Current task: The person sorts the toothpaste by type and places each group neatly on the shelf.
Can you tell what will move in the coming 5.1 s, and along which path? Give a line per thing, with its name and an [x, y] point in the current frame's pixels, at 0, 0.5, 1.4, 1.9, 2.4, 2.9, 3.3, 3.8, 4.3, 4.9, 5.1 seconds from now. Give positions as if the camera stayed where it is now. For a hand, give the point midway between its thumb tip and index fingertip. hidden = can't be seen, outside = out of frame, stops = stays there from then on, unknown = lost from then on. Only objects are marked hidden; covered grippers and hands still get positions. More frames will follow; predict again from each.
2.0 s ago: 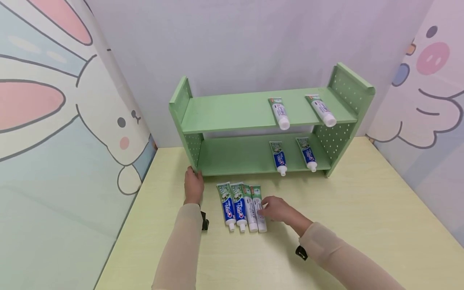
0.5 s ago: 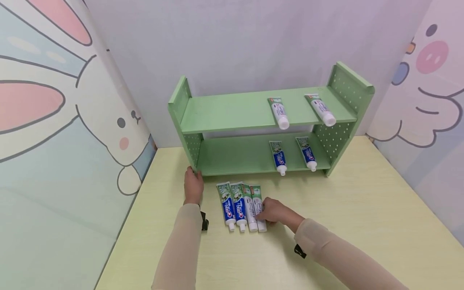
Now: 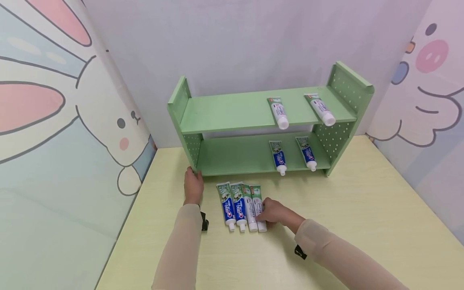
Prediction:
white and green toothpaste tube: [259, 209] [260, 208] [262, 208] [262, 204] [261, 199] [258, 193] [256, 187] [253, 181] [249, 172] [246, 161] [246, 154]
right hand: [260, 218] [261, 217] [265, 213] [265, 210] [264, 205] [261, 198] [260, 193] [257, 187] [253, 179] [251, 167] [250, 161]

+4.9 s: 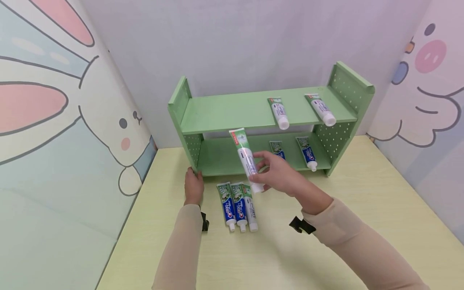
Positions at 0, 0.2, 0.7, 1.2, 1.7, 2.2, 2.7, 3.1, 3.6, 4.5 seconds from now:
white and green toothpaste tube: [247, 160] [247, 154] [245, 144] [244, 133] [243, 126] [242, 118] stops
right hand: [251, 167] [251, 160] [248, 148] [246, 136] [243, 127] [242, 119] [243, 115] [241, 114] [242, 114] [243, 111]

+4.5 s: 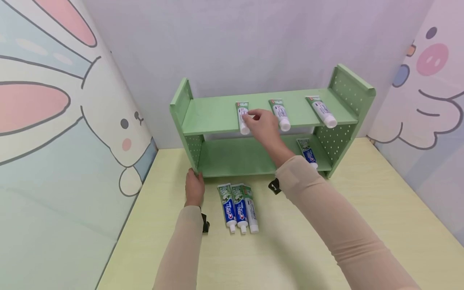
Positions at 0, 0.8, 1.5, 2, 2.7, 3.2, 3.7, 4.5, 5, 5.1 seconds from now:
right hand: [244, 113] [246, 119] [249, 133] [251, 145] [251, 159] [250, 169] [248, 179] [250, 194] [251, 203] [252, 206]

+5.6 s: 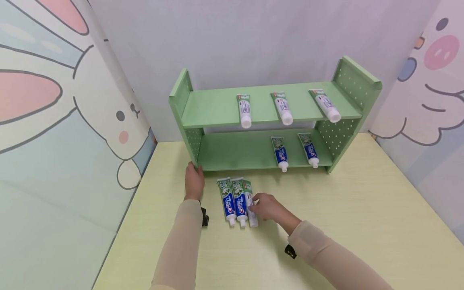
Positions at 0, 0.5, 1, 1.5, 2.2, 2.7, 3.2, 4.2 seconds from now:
white and green toothpaste tube: [251, 204] [251, 204] [250, 203] [250, 204] [252, 203] [251, 199] [250, 194] [247, 186]
right hand: [251, 207] [253, 211] [252, 214] [252, 215] [253, 213] [253, 207] [252, 204] [250, 195]

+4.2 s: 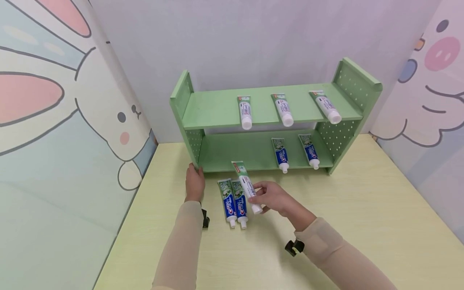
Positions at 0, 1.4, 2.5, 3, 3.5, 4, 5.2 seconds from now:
white and green toothpaste tube: [248, 187] [232, 170] [219, 142] [217, 133] [213, 121] [213, 116] [213, 111]
right hand: [251, 196] [235, 181] [220, 151] [216, 141] [211, 129] [210, 124] [208, 117]

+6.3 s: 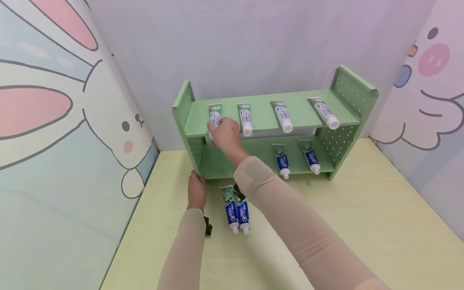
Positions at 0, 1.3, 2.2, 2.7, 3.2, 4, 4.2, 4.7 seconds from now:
right hand: [209, 124] [214, 118] [215, 127] [221, 135] [227, 144] [232, 162] [233, 166] [235, 176]

